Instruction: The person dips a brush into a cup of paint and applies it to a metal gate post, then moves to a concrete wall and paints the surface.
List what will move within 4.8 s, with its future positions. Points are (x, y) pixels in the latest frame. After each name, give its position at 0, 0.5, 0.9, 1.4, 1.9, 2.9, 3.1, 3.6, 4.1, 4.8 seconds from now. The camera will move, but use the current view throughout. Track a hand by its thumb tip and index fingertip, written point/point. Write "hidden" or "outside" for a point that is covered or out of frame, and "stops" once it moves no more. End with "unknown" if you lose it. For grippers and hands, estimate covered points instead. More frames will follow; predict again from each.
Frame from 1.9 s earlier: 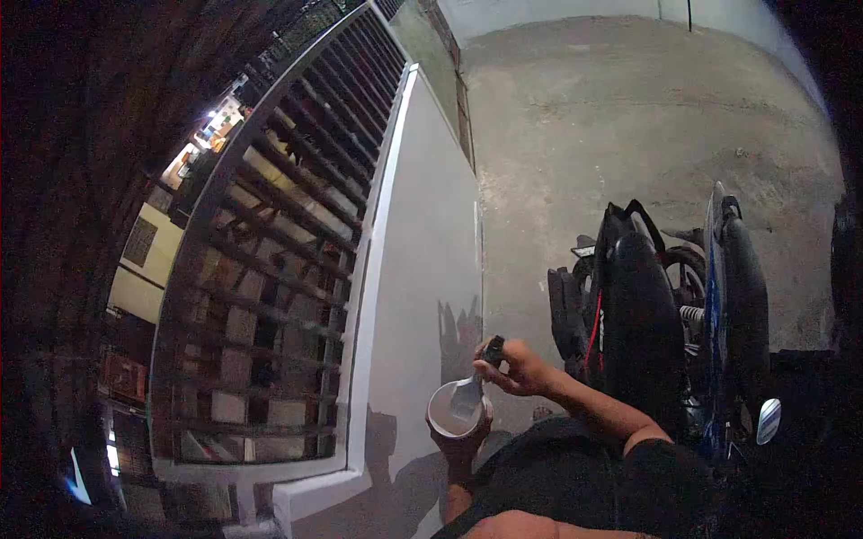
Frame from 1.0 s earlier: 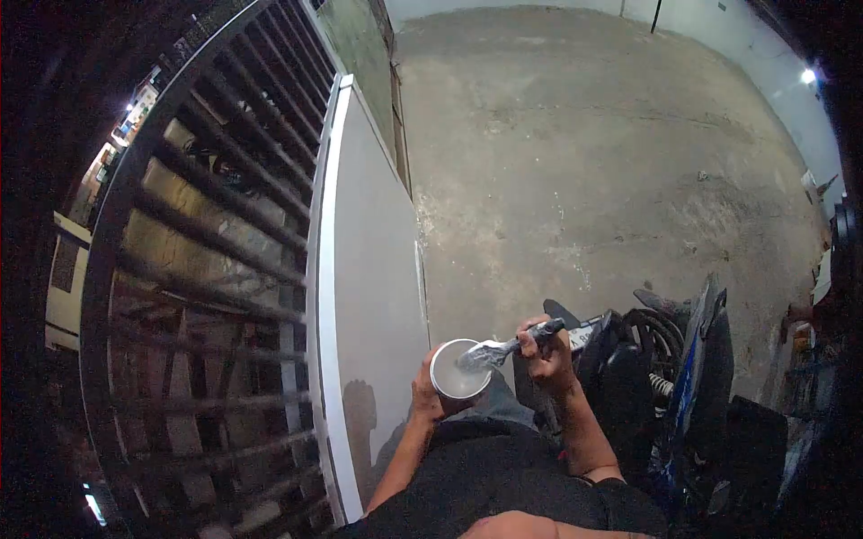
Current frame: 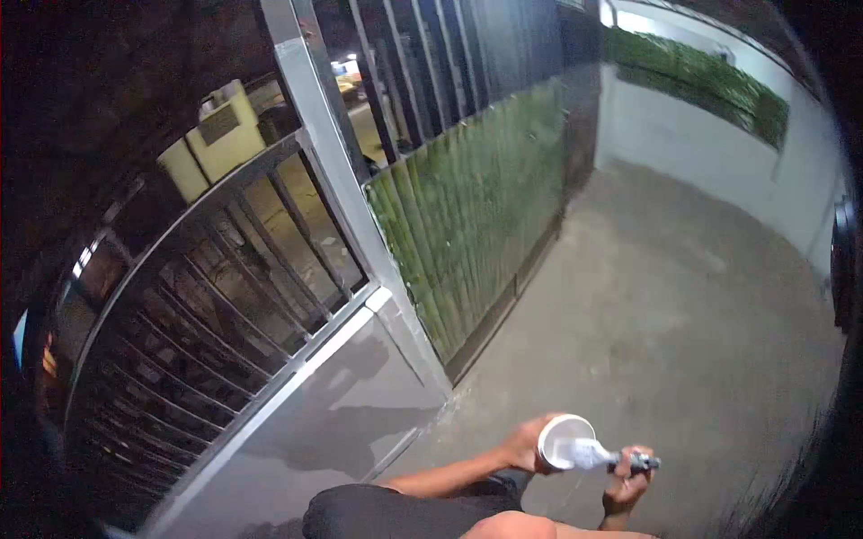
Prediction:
white paint cup: (565, 442) (670, 297) (704, 237) (718, 199) (716, 156) (692, 120) (689, 113) (693, 122) (700, 136) (742, 152)
paintbrush: (605, 458) (702, 282) (724, 229) (734, 188) (729, 151) (694, 113) (693, 105) (699, 115) (701, 132) (749, 132)
left hand: (561, 466)/(570, 418) (672, 316)/(667, 279) (713, 252)/(705, 231) (726, 207)/(714, 194) (723, 161)/(715, 153) (699, 125)/(689, 118) (695, 115)/(685, 111) (699, 127)/(689, 120) (707, 142)/(695, 134) (750, 160)/(739, 152)
right hand: (626, 454)/(627, 454) (721, 278)/(716, 294) (732, 226)/(731, 230) (739, 187)/(739, 189) (733, 150)/(732, 150) (696, 110)/(694, 111) (694, 104)/(694, 104) (701, 115)/(700, 114) (704, 127)/(701, 127) (751, 128)/(752, 132)

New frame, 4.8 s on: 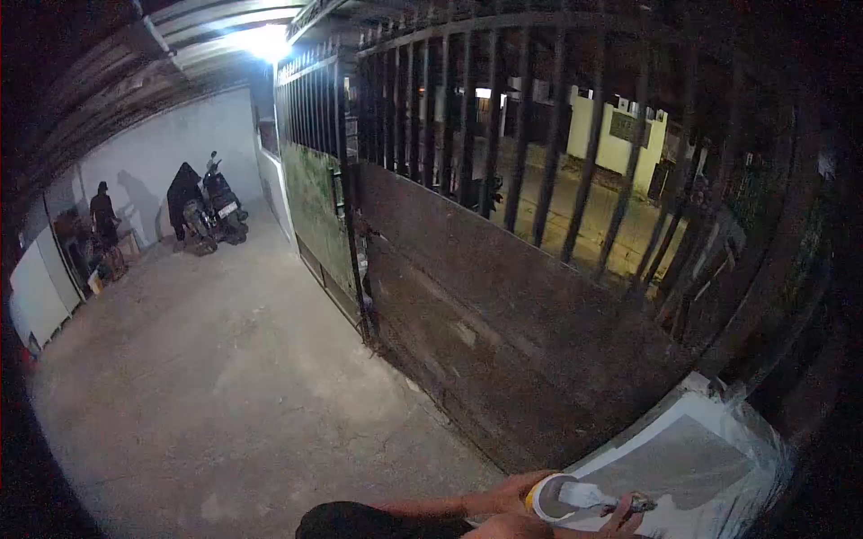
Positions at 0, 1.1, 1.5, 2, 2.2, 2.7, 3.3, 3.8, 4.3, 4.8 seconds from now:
white paint cup: (554, 497) (671, 447) (647, 445) (641, 449) (638, 451) (630, 451) (632, 446) (632, 441) (636, 441) (645, 432)
paintbrush: (604, 500) (727, 418) (788, 329) (772, 320) (772, 315) (788, 283) (763, 325) (787, 273) (808, 199) (813, 152)
left hand: (534, 524)/(553, 487) (684, 455)/(664, 442) (645, 472)/(648, 431) (639, 480)/(644, 434) (637, 482)/(640, 436) (628, 480)/(629, 439) (633, 473)/(632, 432) (633, 470)/(631, 428) (634, 470)/(634, 430) (651, 458)/(646, 420)
right hand: (625, 514)/(610, 520) (734, 423)/(734, 415) (786, 342)/(791, 324) (771, 335)/(775, 317) (771, 329)/(776, 309) (788, 295)/(792, 277) (763, 337)/(767, 317) (787, 281)/(790, 264) (813, 194)/(812, 188) unknown

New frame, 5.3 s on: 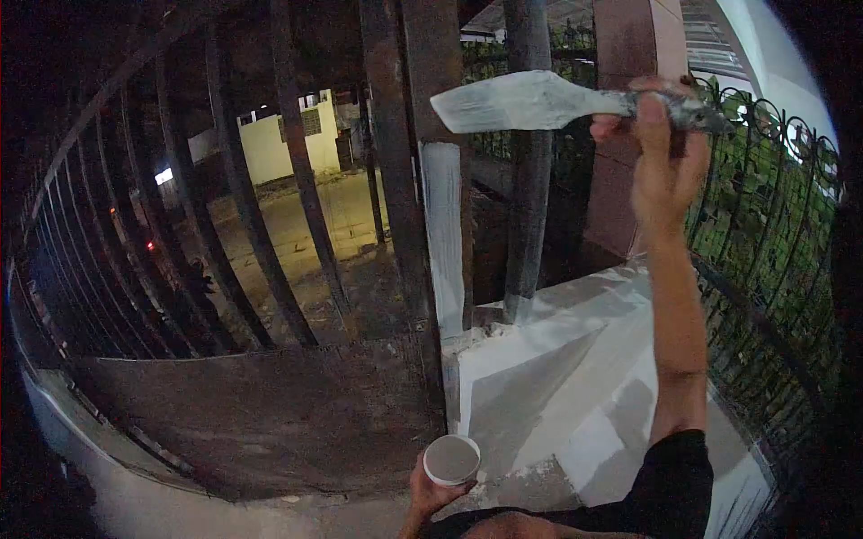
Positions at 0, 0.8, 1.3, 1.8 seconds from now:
white paint cup: (452, 461) (438, 468) (438, 464) (433, 461)
paintbrush: (577, 102) (548, 145) (535, 138) (538, 162)
left hand: (465, 477)/(449, 450) (467, 486)/(430, 454) (458, 484)/(438, 451) (452, 481)/(418, 444)
right hand: (641, 105)/(633, 89) (607, 144)/(600, 138) (600, 140)/(588, 134) (643, 172)/(634, 162)

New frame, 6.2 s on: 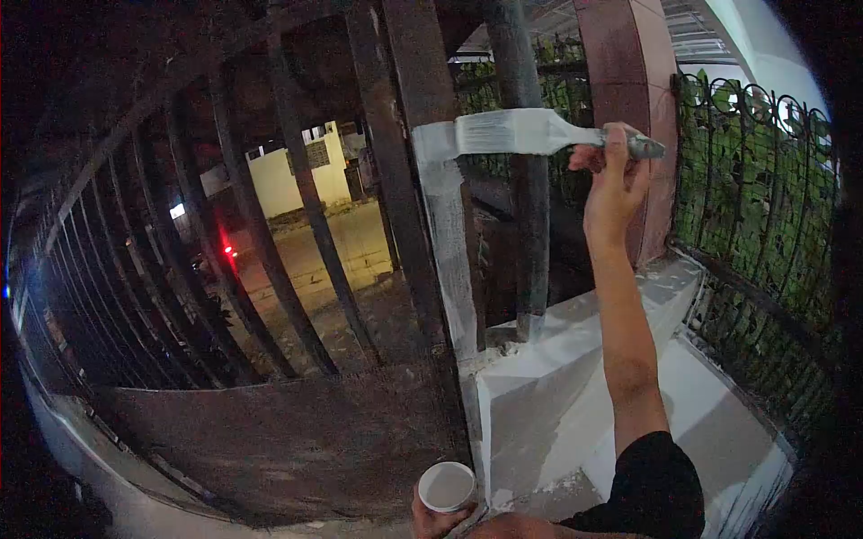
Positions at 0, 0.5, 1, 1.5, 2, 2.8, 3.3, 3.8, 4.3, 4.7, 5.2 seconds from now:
paintbrush: (556, 133) (541, 149) (545, 156) (528, 140) (584, 157) (502, 275) (506, 354) (525, 333) (547, 185) (518, 384) (510, 155)
right hand: (617, 131)/(608, 124) (602, 144)/(597, 137) (605, 154)/(592, 147) (595, 140)/(581, 132) (644, 177)/(632, 162) (519, 317)/(517, 312) (528, 391)/(521, 388) (544, 350)/(537, 333) (553, 211)/(548, 181) (544, 411)/(532, 403) (542, 153)/(533, 139)

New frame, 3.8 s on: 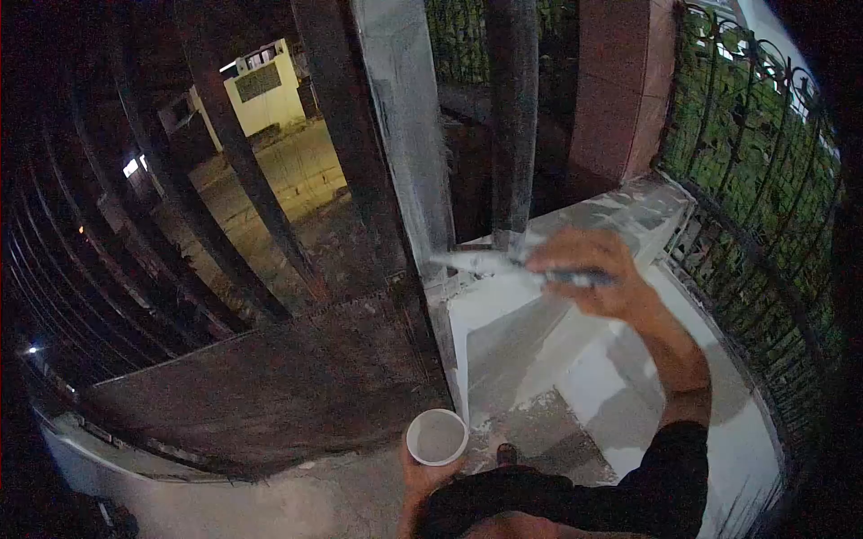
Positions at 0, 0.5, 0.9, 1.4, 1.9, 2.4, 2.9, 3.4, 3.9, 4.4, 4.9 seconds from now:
paintbrush: (516, 267) (577, 55) (504, 327) (514, 4) (477, 287) outside (485, 338) (573, 172) (517, 313) (533, 231) (487, 351)
right hand: (542, 291)/(534, 268) (586, 95)/(577, 49) (536, 360)/(524, 353) (570, 6)/outside (522, 329)/(495, 326) outside (526, 367)/(502, 361) (578, 236)/(578, 204) (538, 349)/(533, 334) (556, 284)/(549, 248) (518, 379)/(497, 374)

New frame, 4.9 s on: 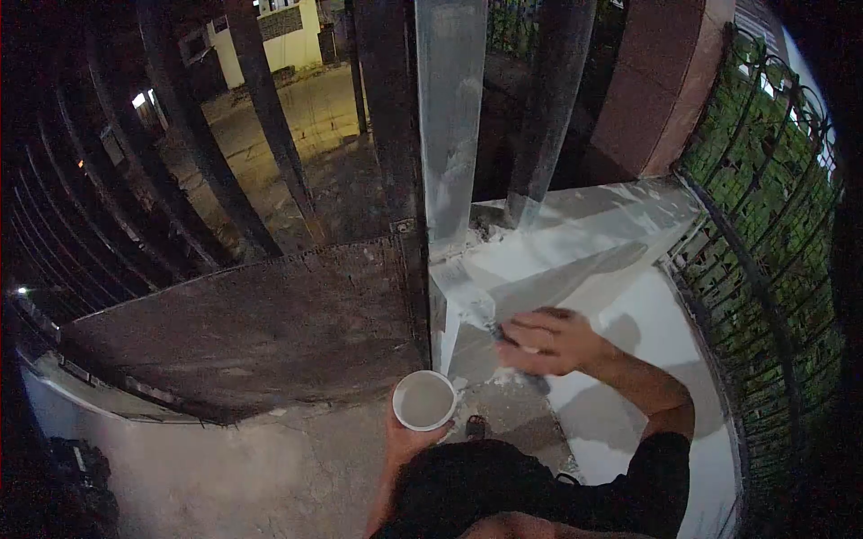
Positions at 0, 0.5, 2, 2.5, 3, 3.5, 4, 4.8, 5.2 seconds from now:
white paint cup: (423, 402) (424, 400) (408, 388) (412, 391) (410, 390) (409, 387) (406, 394) (411, 397) (414, 397)
paintbrush: (487, 321) (575, 183) (591, 39) hidden outside hidden hidden outside outside
left hand: (451, 423)/(415, 386) (449, 423)/(414, 386) (432, 414)/(399, 380) (441, 418)/(405, 376) (426, 409)/(402, 376) (430, 416)/(398, 374) (434, 419)/(402, 381) (440, 421)/(401, 383) (431, 419)/(403, 386)
right hand: (513, 356)/(494, 347) (582, 240)/(585, 205) (631, 20)/(626, 9) unknown

